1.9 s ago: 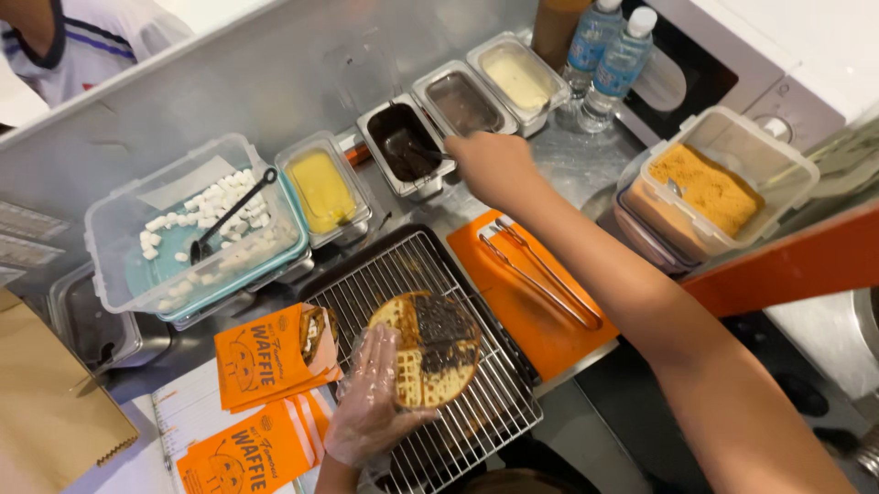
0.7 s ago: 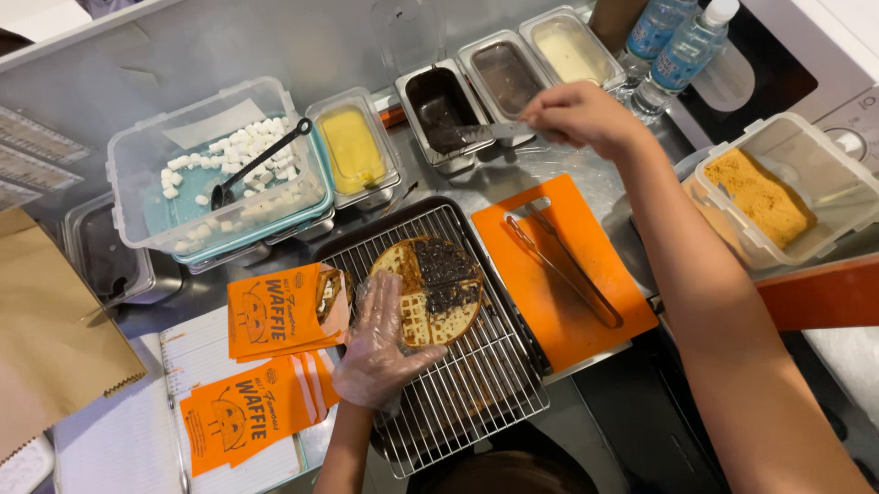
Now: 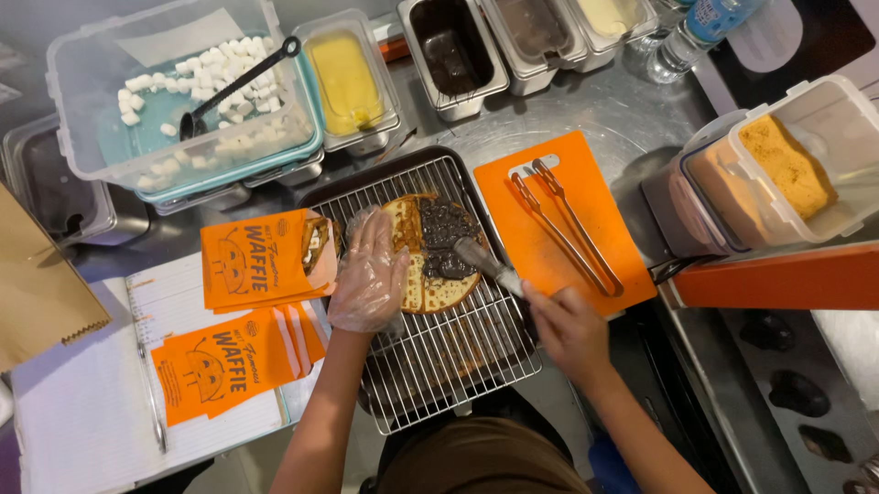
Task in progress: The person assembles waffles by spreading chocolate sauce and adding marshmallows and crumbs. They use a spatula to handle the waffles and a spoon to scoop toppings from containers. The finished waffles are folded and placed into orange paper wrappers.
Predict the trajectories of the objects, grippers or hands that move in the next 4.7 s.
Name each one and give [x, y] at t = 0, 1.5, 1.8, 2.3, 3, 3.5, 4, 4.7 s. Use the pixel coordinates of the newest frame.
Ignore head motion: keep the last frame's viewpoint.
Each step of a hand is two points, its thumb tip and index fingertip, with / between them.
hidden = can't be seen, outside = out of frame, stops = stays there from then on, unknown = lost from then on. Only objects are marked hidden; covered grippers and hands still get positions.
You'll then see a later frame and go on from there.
metal spreading spatula: [492, 268] [488, 304] [486, 270] [524, 305] [481, 74] [498, 75] stops
black plastic scoop: [238, 88] [238, 88] [238, 88] [238, 88] [238, 88] [201, 102] [220, 84] [252, 55]
left hand: [403, 254]/[383, 213] [404, 254]/[388, 215] [404, 255]/[389, 215] [405, 257]/[391, 218] [408, 260]/[392, 218] [395, 274]/[387, 229] [178, 85]/[175, 70] [234, 69]/[237, 73]
right hand: [536, 310]/[527, 283] [541, 349]/[522, 316] [528, 314]/[511, 285] [570, 358]/[556, 322] [490, 65]/[498, 61] [249, 77]/[249, 79] [290, 51]/[289, 52] [285, 57]/[272, 59]

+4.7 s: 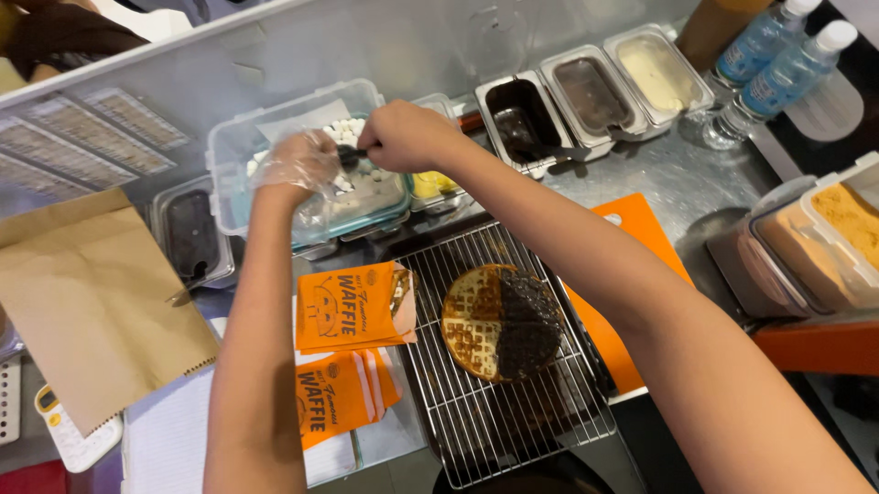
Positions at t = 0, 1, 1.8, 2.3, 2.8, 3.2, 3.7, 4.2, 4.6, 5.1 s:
black plastic scoop: [357, 154] [569, 310] [578, 322] [534, 361] [469, 302] [467, 315] [463, 334] [459, 357] [482, 359] [408, 241]
scoopful of mini marshmallows: [339, 148] [523, 298] stops
left hand: [332, 160]/[333, 163] [533, 318]/[525, 312] [512, 302]/[508, 309] [550, 360]/[564, 361] [510, 312]/[534, 329] [505, 318]/[526, 338] [499, 323]/[523, 343] [513, 331]/[551, 347] [528, 355]/[558, 330] [434, 237]/[443, 246]
right hand: [381, 153]/[369, 154] [608, 347]/[592, 317] [618, 372]/[605, 340] [580, 413]/[599, 374] outside outside unknown

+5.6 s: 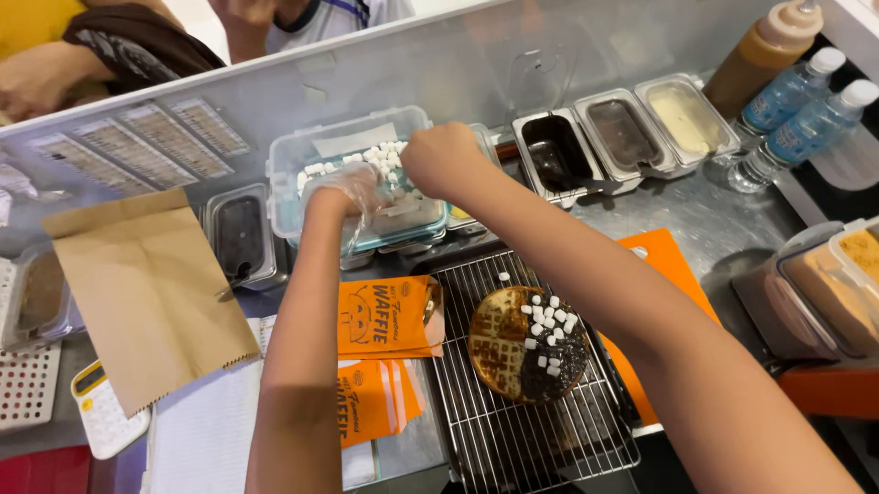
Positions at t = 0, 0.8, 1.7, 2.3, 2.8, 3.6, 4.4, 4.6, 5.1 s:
black plastic scoop: [462, 228] [478, 199] [601, 360] [607, 372] [612, 378] [605, 311] [498, 188] [562, 248] [650, 327]
scoopful of mini marshmallows: hidden [433, 183] [561, 359] [578, 350] [579, 352] [590, 369] stops
left hand: [399, 200]/[373, 193] [443, 187]/[447, 187] [539, 363]/[540, 346] [567, 342]/[561, 322] [564, 345]/[562, 329] [545, 349]/[545, 323] [395, 190]/[389, 186] [392, 188]/[390, 183] [398, 171]/[400, 166]
right hand: [434, 170]/[430, 171] [515, 217]/[487, 197] [627, 417]/[616, 374] [624, 432]/[616, 393] [627, 441]/[620, 400] [625, 363]/[619, 324] [531, 212]/[517, 190] [588, 275]/[577, 248] [678, 365]/[665, 336]

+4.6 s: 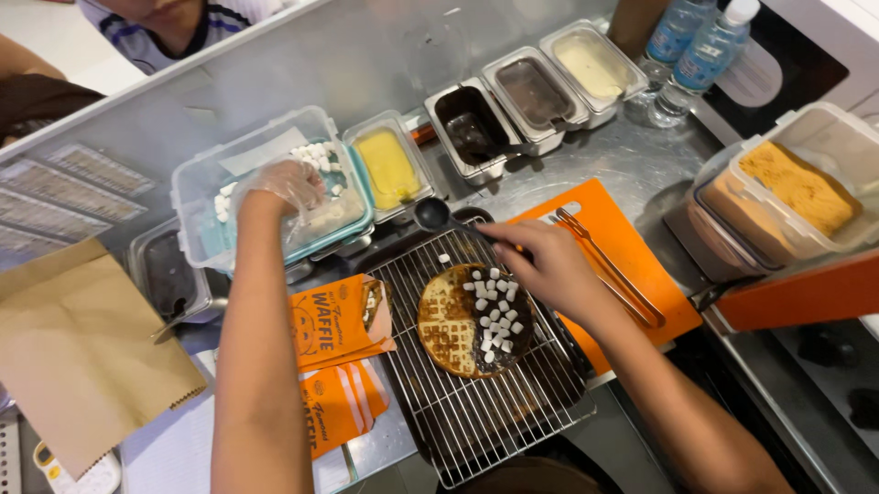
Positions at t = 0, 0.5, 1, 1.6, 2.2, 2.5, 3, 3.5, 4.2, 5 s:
black plastic scoop: [464, 229] [576, 287] [583, 322] [441, 215] [288, 205] stops
metal spoon: [758, 180] [758, 180] [758, 180] hidden hidden hidden [822, 170] [795, 163] [843, 128] [514, 302]
left hand: [316, 199]/[314, 195] [306, 182]/[308, 177] [529, 304]/[528, 305] [533, 355]/[543, 319] [500, 348]/[488, 303] [506, 343]/[495, 308] [483, 350]/[476, 321] [470, 343]/[462, 318] [466, 337]/[460, 314] [442, 321]/[427, 292]
right hand: [497, 251]/[481, 226] [606, 317]/[592, 292] [609, 352]/[599, 329] [491, 243]/[471, 217] [518, 122]/[495, 97] [817, 184]/[818, 172] [833, 176]/[854, 157] [819, 177]/[828, 173] [836, 157]/[874, 133] [535, 316]/[532, 282]

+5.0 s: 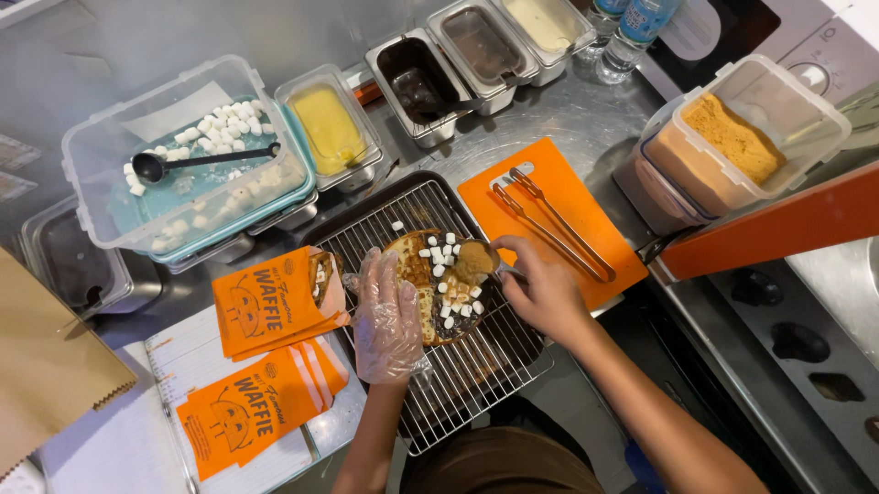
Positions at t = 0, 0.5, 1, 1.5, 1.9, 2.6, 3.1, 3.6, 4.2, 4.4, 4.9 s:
round waffle with toppings: [431, 285] [431, 285] [431, 285] [431, 285] [431, 285] [431, 285] [431, 284] [441, 268] [443, 262] [442, 262] [427, 270]
metal spoon: [481, 262] [460, 243] [454, 223] [470, 261] [476, 288] [502, 270] [482, 269] [782, 113] [735, 115] [730, 121] [719, 135]
metal tongs: [555, 226] [555, 226] [555, 226] [555, 226] [555, 226] [555, 226] [555, 226] [555, 226] [555, 226] [555, 226] [548, 205]
left hand: [408, 284]/[391, 255] [407, 282]/[390, 254] [406, 281]/[387, 253] [404, 285]/[387, 259] [394, 301]/[382, 276] [416, 309]/[377, 284] [414, 290]/[389, 253] [479, 303]/[458, 258] [459, 307]/[462, 269] [462, 312]/[461, 270] [440, 313]/[443, 280]
right hand: [503, 275]/[499, 241] [484, 254]/[476, 222] [476, 231]/[467, 200] [495, 270]/[486, 237] [502, 301]/[491, 272] [522, 287]/[517, 259] [503, 288]/[499, 258] [758, 157]/[762, 142] [762, 125]/[770, 109] [700, 139]/[718, 111] [571, 245]/[573, 216]

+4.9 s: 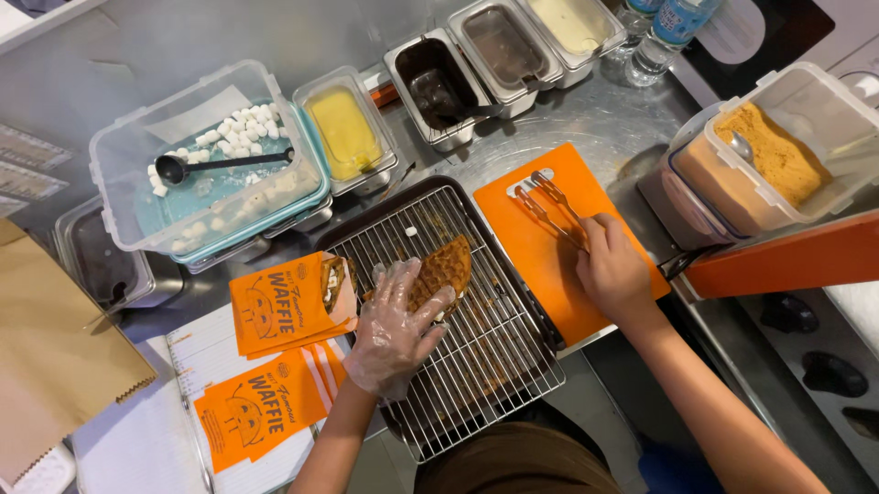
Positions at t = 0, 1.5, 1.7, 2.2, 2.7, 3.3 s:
round waffle with toppings: [433, 277] [440, 302] [431, 306] [423, 315] [412, 352] [464, 354]
metal tongs: [560, 213] [504, 317] [502, 320] [494, 329] [481, 358] [510, 372]
orange paper waffle wrapper: [265, 405] [265, 405] [265, 405] [260, 397] [289, 394] [348, 377]
left hand: [442, 323]/[447, 291] [417, 360]/[388, 304] [306, 379]/[278, 371] [296, 376]/[261, 390] [344, 392]/[353, 405] [402, 379]/[400, 391]
right hand: [580, 257]/[583, 228] [501, 331]/[508, 340] [502, 333]/[506, 342] [497, 345]/[498, 351] [500, 378]/[499, 379] [533, 395]/[535, 394]

